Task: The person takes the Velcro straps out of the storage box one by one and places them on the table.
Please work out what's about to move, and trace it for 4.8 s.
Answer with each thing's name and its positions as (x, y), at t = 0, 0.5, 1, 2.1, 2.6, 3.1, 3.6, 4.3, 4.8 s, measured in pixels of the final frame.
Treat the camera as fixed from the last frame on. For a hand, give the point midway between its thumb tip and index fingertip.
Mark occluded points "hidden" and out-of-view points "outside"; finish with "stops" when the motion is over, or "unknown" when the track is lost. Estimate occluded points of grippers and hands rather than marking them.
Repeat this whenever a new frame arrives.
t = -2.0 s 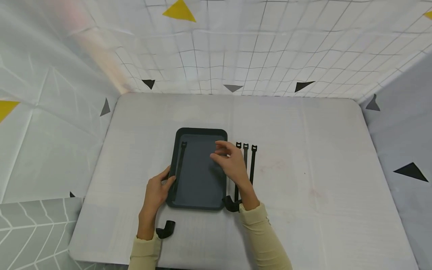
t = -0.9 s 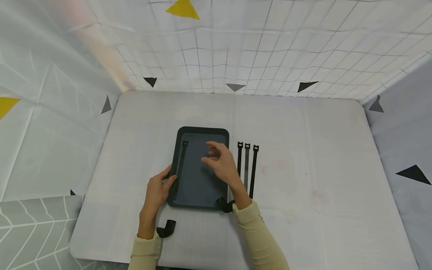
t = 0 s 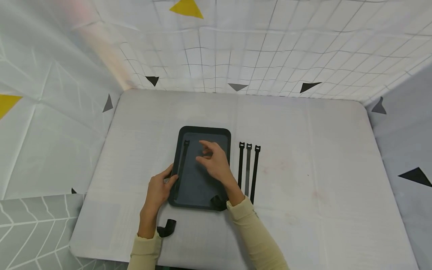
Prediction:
black Velcro strap: (182, 170) (182, 170) (182, 170) (182, 170) (182, 170) (181, 171) (181, 169) (183, 163) (185, 161)
right hand: (202, 150) (201, 148) (198, 144) (191, 146) (190, 146) (188, 148) (189, 145) (194, 138) (196, 139)

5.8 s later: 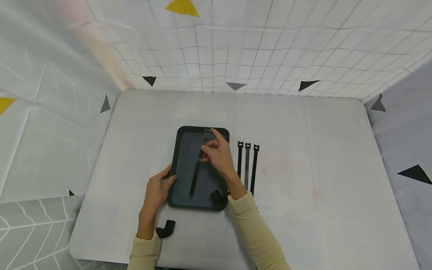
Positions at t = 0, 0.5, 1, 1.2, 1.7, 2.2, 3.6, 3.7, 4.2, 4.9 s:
black Velcro strap: (200, 161) (200, 163) (202, 163) (205, 164) (209, 164) (216, 165) (233, 172) (233, 173) (241, 175) (247, 178)
right hand: (210, 137) (211, 138) (214, 137) (215, 138) (220, 138) (227, 139) (242, 146) (243, 147) (250, 150) (257, 154)

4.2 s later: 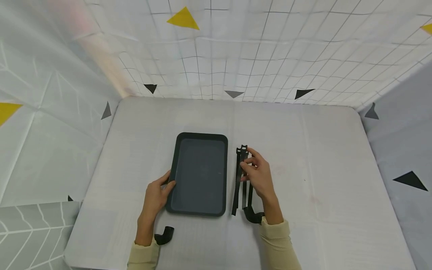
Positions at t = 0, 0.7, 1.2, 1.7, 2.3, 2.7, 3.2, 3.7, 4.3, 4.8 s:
black Velcro strap: (239, 179) (245, 182) (248, 185) (251, 186) (255, 188) (257, 186) (259, 186) (259, 183) stops
right hand: (248, 155) (254, 159) (257, 160) (261, 164) (264, 165) stops

